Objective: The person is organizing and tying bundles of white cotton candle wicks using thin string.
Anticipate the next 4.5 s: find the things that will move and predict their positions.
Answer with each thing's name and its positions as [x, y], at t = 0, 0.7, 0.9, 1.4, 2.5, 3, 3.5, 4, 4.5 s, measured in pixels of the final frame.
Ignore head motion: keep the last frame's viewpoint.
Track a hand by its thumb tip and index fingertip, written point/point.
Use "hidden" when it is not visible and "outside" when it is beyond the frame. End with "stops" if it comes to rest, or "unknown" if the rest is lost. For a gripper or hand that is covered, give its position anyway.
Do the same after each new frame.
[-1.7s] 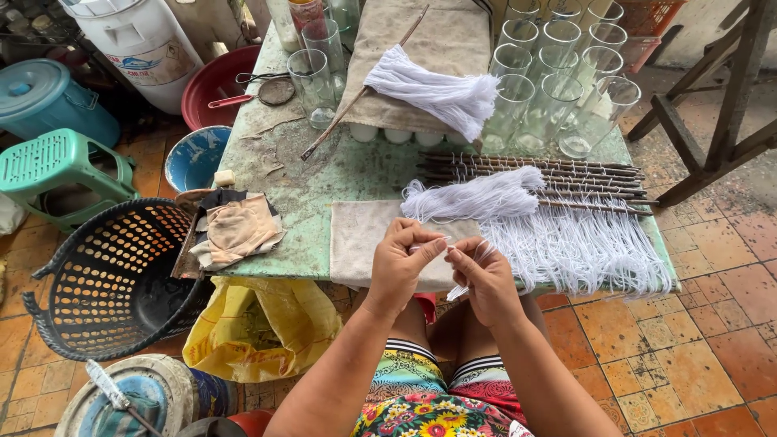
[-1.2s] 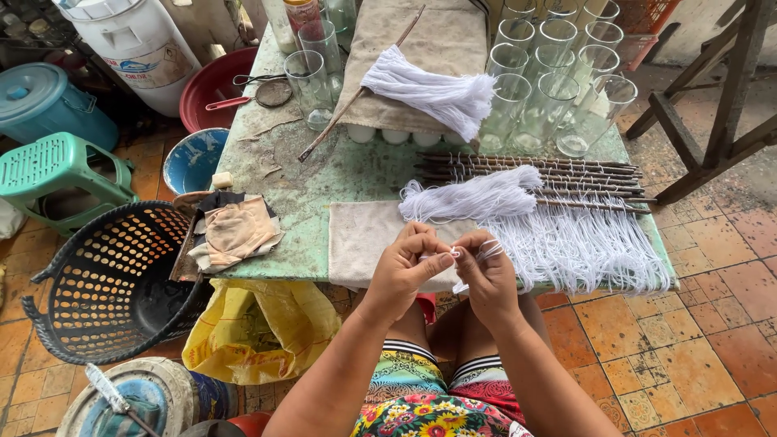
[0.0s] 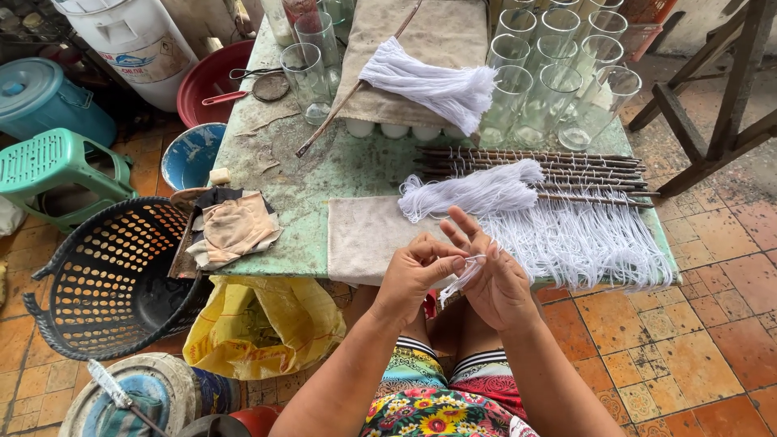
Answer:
small bunch of knotted white wicks: [461, 277] [488, 265] [506, 260] [448, 223] [466, 264] [491, 273] [488, 273] [497, 268] [481, 258]
single white cotton wick: hidden hidden hidden hidden [432, 235] [421, 252] [420, 244] [426, 232] [385, 255]
left hand: [463, 258]/[463, 251] [467, 263]/[466, 272] [454, 254]/[451, 264] [424, 211]/[411, 216] [410, 221]/[398, 217] [364, 254]/[363, 251] [377, 252]/[374, 253] [369, 231]/[363, 233] [449, 247]/[459, 237]
right hand: [493, 243]/[484, 264] [533, 229]/[510, 196] [595, 205]/[595, 180] [421, 242]/[440, 190] [455, 240]/[452, 239] [516, 242]/[514, 246] [505, 243]/[505, 243] [523, 236]/[520, 237] [449, 257]/[446, 252]

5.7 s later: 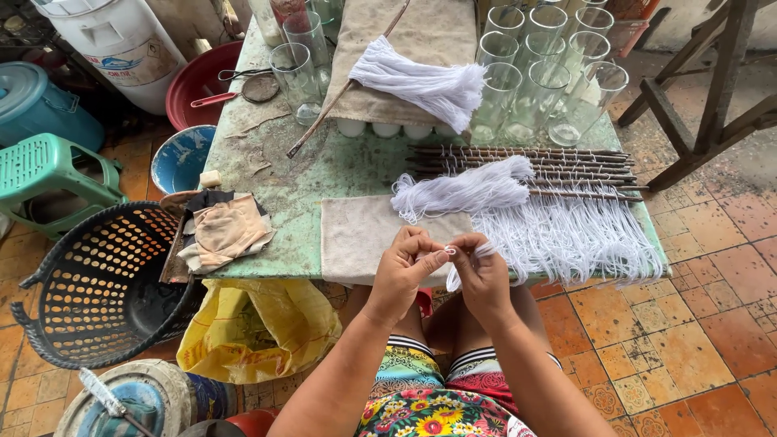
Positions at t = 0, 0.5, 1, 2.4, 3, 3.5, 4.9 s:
small bunch of knotted white wicks: [464, 265] [461, 266] [479, 261] [444, 220] [459, 270] [500, 280] [580, 239]
single white cotton wick: hidden hidden hidden [314, 206] [433, 249] [420, 245] [431, 227]
left hand: [448, 254]/[447, 251] [455, 252]/[456, 249] [465, 267]/[469, 273] [251, 178]/[255, 185] [425, 252]/[427, 245] [357, 221]/[355, 219] [369, 234]/[361, 235]
right hand: [451, 248]/[452, 246] [479, 242]/[471, 254] [436, 275]/[456, 223] [417, 231]/[426, 197] [451, 252]/[448, 250] [519, 250]/[517, 253] [539, 221]/[565, 201]

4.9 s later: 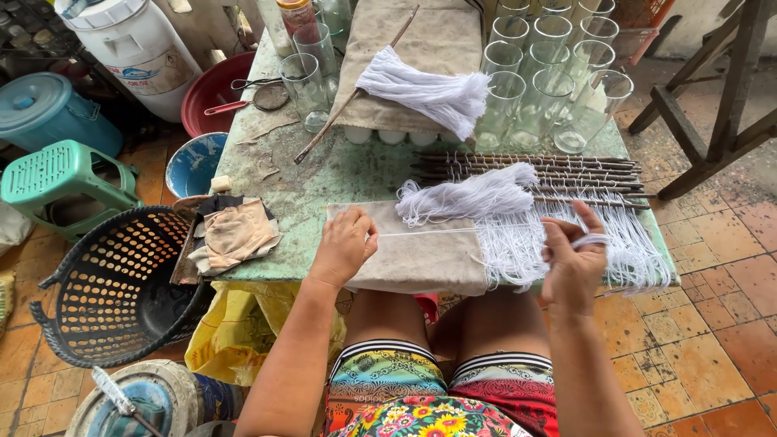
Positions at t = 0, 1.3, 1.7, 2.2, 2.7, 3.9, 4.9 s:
small bunch of knotted white wicks: [585, 243] [458, 273] [466, 265] [470, 269] [453, 279] [460, 212] [489, 273]
single white cotton wick: hidden hidden hidden hidden hidden [341, 185] [419, 247]
left hand: [376, 237]/[368, 238] [438, 242]/[437, 237] [445, 249]/[445, 249] [451, 252]/[449, 251] [449, 253]/[449, 249] [279, 177]/[281, 179] [357, 227]/[357, 224]
right hand: [544, 225]/[570, 205] [445, 250]/[445, 248] [455, 246]/[458, 245] [458, 252]/[457, 249] [468, 254]/[468, 268] [438, 212]/[452, 182] [502, 245]/[501, 248]

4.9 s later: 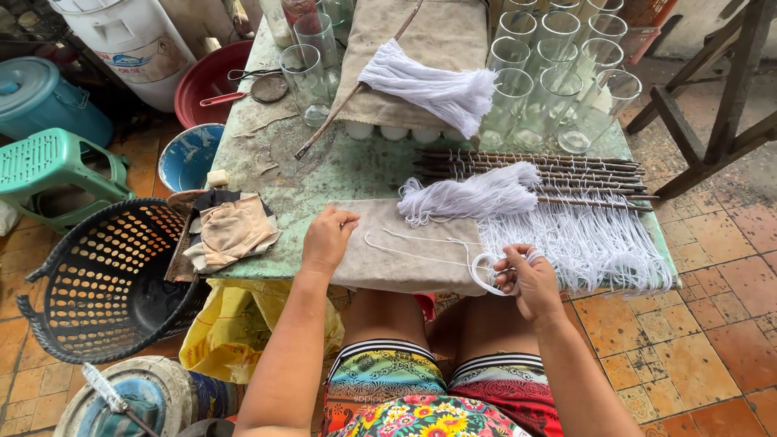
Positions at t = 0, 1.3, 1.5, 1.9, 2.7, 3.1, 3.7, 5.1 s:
small bunch of knotted white wicks: [493, 274] [522, 267] [575, 239] [493, 253] [473, 269] [486, 262] [468, 269] [486, 219]
single white cotton wick: [422, 246] [448, 226] [451, 224] [379, 251] hidden hidden hidden hidden
left hand: [359, 225]/[359, 222] [386, 221]/[377, 223] [376, 225]/[367, 226] [460, 245]/[462, 232] [451, 242]/[450, 236] [456, 245]/[455, 243] [467, 248]/[467, 243] [317, 174]/[318, 175]
right hand: [506, 247]/[505, 250] [551, 234]/[547, 238] [547, 223]/[546, 227] [458, 243]/[456, 240] [462, 248]/[461, 244] [465, 243]/[470, 239] [501, 239]/[492, 254] [466, 212]/[463, 193]

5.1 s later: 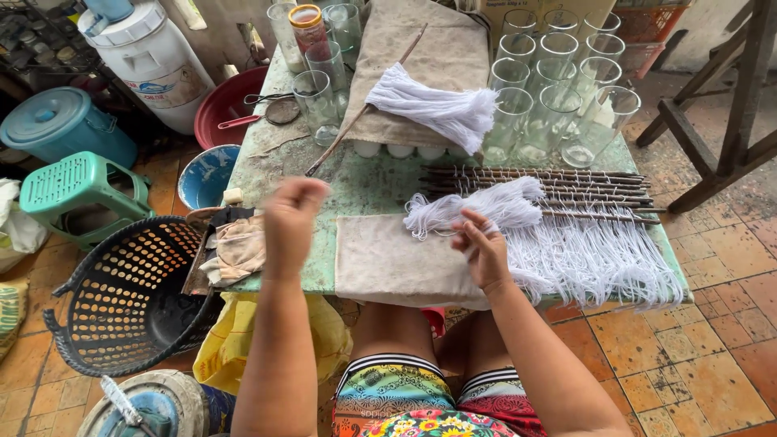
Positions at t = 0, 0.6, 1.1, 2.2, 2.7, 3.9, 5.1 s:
small bunch of knotted white wicks: [489, 231] [497, 289] [508, 292] [531, 260] [498, 263] [473, 279] [539, 210]
single white cotton wick: hidden [444, 251] [437, 262] [442, 258] [457, 260] hidden hidden
left hand: [324, 189]/[324, 190] [402, 244]/[403, 238] [390, 268]/[388, 265] [401, 241]/[391, 242] [458, 259]/[457, 257] [454, 256]/[454, 255] [420, 242]/[424, 238]
right hand: [469, 224]/[466, 206] [497, 261]/[497, 265] [525, 262]/[524, 265] [502, 252]/[503, 254] [467, 257]/[467, 255] [464, 257]/[465, 256] [514, 201]/[550, 174]

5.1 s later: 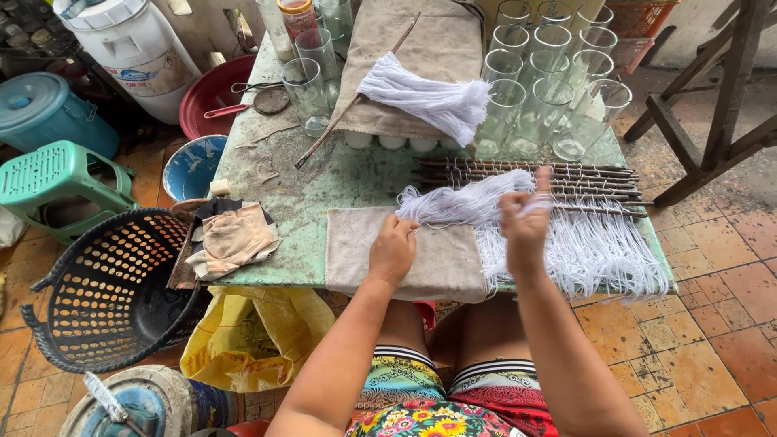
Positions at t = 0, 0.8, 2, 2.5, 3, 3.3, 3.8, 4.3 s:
small bunch of knotted white wicks: [534, 204] [464, 217] [471, 272] [490, 281] [488, 280] [522, 277] [480, 256] [454, 292]
single white cotton wick: hidden hidden [434, 256] [418, 256] [426, 256] [436, 234] [382, 252] [377, 262]
left hand: [414, 236]/[418, 232] [414, 229]/[409, 229] [420, 253]/[422, 246] [372, 254]/[371, 251] [393, 242]/[389, 241] [384, 235]/[378, 236] [439, 248]/[448, 233] [457, 270]/[458, 263]
right hand: [509, 196]/[545, 168] [446, 213]/[460, 188] [470, 261]/[469, 262] [519, 252]/[515, 256] [513, 251]/[510, 254] [552, 245]/[545, 246] [443, 252]/[445, 247] [450, 258]/[445, 266]

